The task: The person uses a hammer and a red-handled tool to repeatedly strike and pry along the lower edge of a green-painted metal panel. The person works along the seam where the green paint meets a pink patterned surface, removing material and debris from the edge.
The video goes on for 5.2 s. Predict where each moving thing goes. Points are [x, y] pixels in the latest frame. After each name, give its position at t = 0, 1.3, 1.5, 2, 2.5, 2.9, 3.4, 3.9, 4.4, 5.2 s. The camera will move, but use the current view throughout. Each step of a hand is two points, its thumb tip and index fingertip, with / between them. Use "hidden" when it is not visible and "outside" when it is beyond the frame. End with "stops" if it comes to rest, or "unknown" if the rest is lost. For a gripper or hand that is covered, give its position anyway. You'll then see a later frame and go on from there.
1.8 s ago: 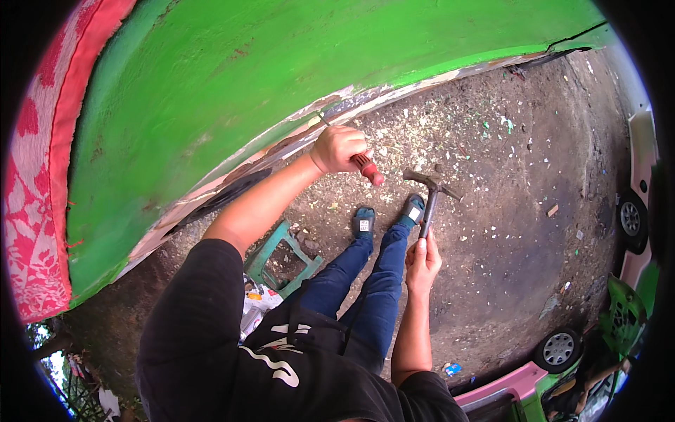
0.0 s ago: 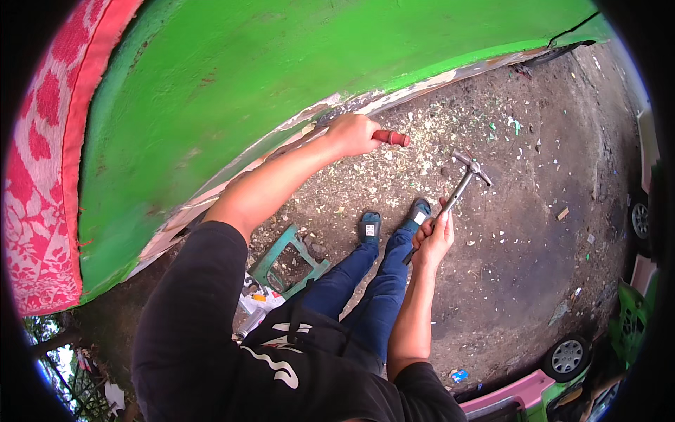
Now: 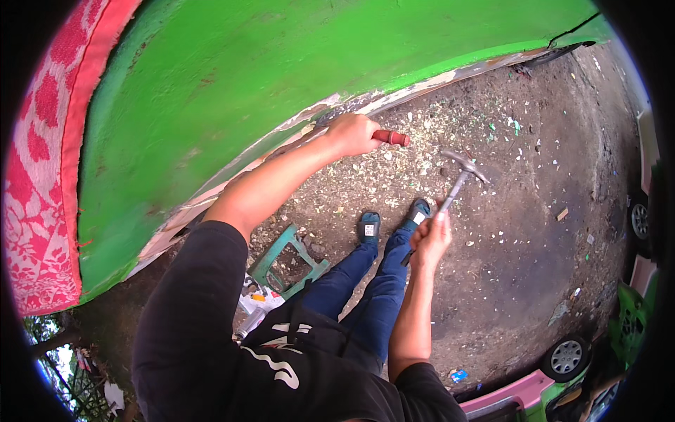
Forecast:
red-handled chisel: [380, 135] [363, 146] [359, 149] [371, 146] [374, 136] [374, 144] [371, 142] [379, 152] [380, 150] [376, 147]
metal hammer: [451, 196] [454, 214] [426, 204] [427, 201] [418, 195] [425, 197] [427, 194] [435, 211] [442, 211] [417, 195]
left hand: [373, 141]/[371, 140] [362, 154]/[356, 151] [361, 155]/[354, 152] [369, 153]/[363, 151] [370, 144]/[366, 142] [368, 150]/[364, 149] [364, 149]/[361, 148] [373, 156]/[370, 157] [372, 154]/[369, 153] [368, 155]/[365, 153]
right hand: [435, 212]/[434, 200] [438, 234]/[437, 218] [415, 225]/[415, 210] [415, 225]/[414, 212] [414, 213]/[414, 201] [424, 213]/[421, 204] [412, 212]/[410, 200] [427, 228]/[426, 218] [422, 223]/[423, 212] [414, 215]/[413, 207]

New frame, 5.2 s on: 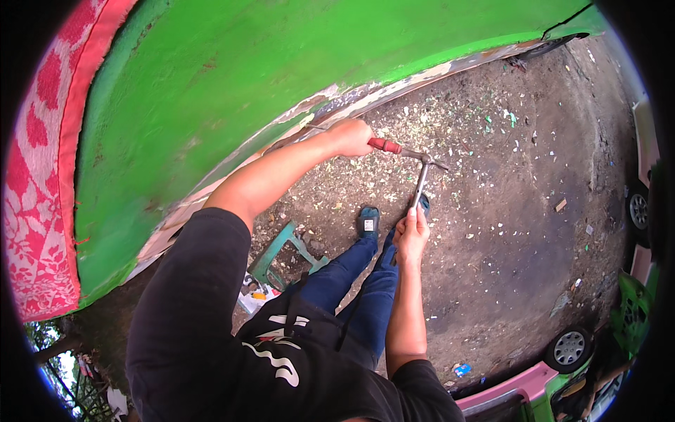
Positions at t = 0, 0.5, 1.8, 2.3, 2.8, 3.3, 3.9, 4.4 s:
red-handled chisel: [376, 142] [370, 148] [365, 168] [376, 139] [379, 140] [380, 129] [381, 142] [382, 144]
metal hammer: [419, 189] [443, 202] [406, 194] [442, 221] [447, 218] [463, 195] [458, 199] [455, 201]
left hand: [368, 150]/[365, 149] [363, 153]/[360, 152] [356, 168]/[354, 166] [371, 144]/[368, 144] [374, 145]/[371, 144] [376, 136]/[373, 135] [375, 147]/[373, 146] [375, 149]/[373, 150]
right hand: [416, 210]/[415, 201] [434, 217]/[434, 205] [405, 211]/[403, 202] [434, 240]/[432, 230] [440, 235]/[440, 223] [443, 215]/[462, 200] [443, 221]/[460, 206] [441, 225]/[457, 210]

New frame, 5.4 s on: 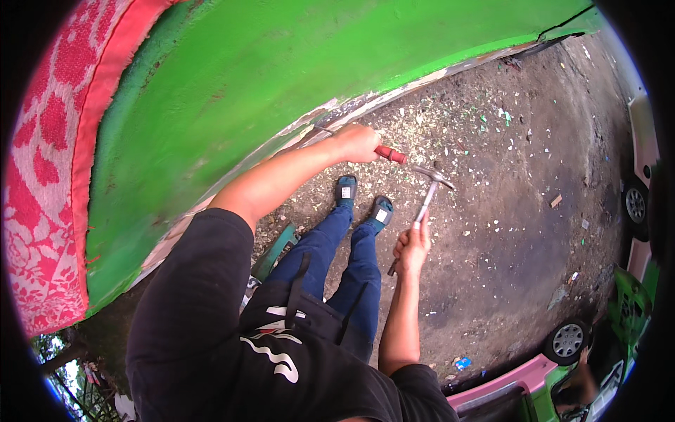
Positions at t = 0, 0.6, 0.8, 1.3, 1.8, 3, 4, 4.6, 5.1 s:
metal hammer: [425, 206] [428, 203] [417, 201] [415, 203] [416, 199] [427, 193] [437, 207] [439, 200] [429, 189]
right hand: [417, 225]/[428, 212] [422, 219]/[432, 207] [410, 221]/[419, 207] [405, 223]/[417, 209] [409, 220]/[418, 206] [422, 213]/[430, 199] [428, 228]/[439, 213] [430, 220]/[441, 207] [419, 205]/[431, 192]

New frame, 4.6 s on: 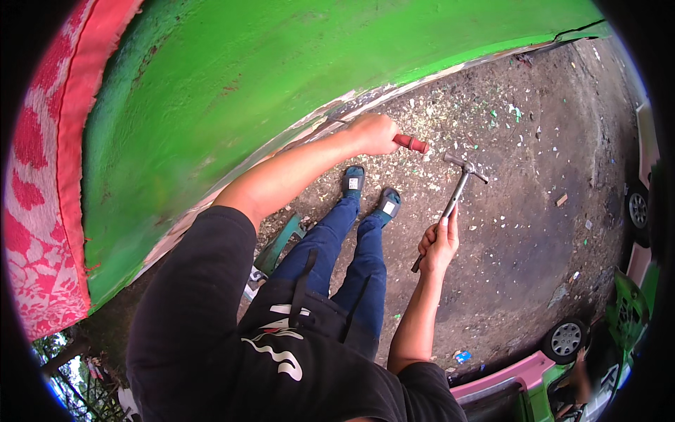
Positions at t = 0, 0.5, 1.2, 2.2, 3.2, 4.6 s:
metal hammer: [454, 199] [444, 188] [458, 198] [476, 213] [463, 207] [435, 199]
right hand: [444, 219]/[455, 206] [434, 205]/[446, 191] [452, 213]/[461, 200] [462, 226]/[476, 217] [451, 225]/[463, 213] [429, 220]/[442, 208]

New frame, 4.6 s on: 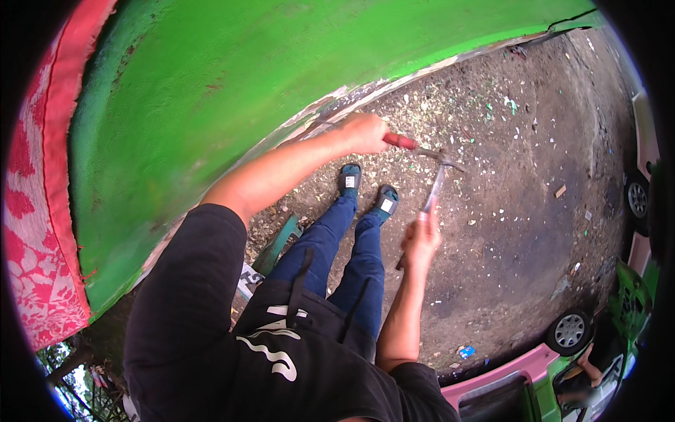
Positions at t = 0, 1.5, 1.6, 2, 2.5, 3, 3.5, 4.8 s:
metal hammer: [432, 194] [430, 198] [426, 197] [445, 207] [453, 204] [424, 194] [445, 205] [451, 208]
right hand: [427, 216]/[440, 203] [429, 220]/[440, 207] [422, 217]/[432, 204] [435, 223]/[445, 211] [445, 221]/[455, 208] [420, 214]/[429, 202] [433, 219]/[444, 207] [431, 222]/[442, 210]

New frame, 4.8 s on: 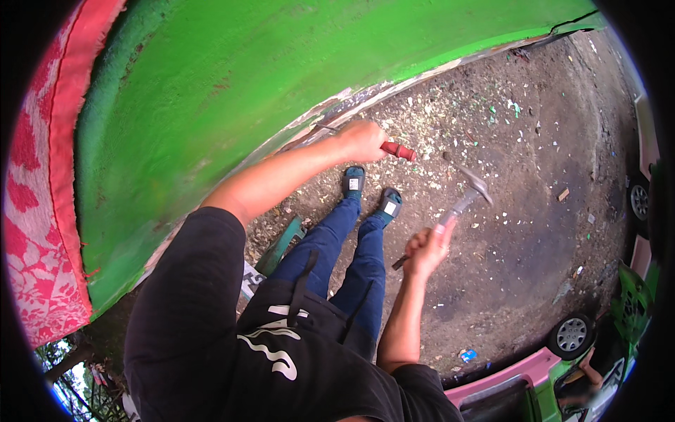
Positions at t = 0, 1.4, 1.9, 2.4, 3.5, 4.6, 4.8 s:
red-handled chisel: [387, 147] [387, 147] [386, 155] [383, 152] [380, 156] [345, 156] [333, 155]
metal hammer: [455, 210] [449, 202] [442, 201] [439, 207] [412, 195] [499, 258] [490, 250]
left hand: [380, 152]/[377, 151] [378, 152]/[373, 151] [377, 159]/[374, 157] [374, 158]/[371, 157] [373, 160]/[369, 157] [342, 168]/[353, 155] [330, 162]/[341, 153]
right hand: [435, 224]/[446, 212] [431, 214]/[442, 202] [432, 219]/[441, 207] [433, 224]/[440, 212] [406, 216]/[415, 201] [471, 285]/[481, 269] [467, 277]/[474, 263]

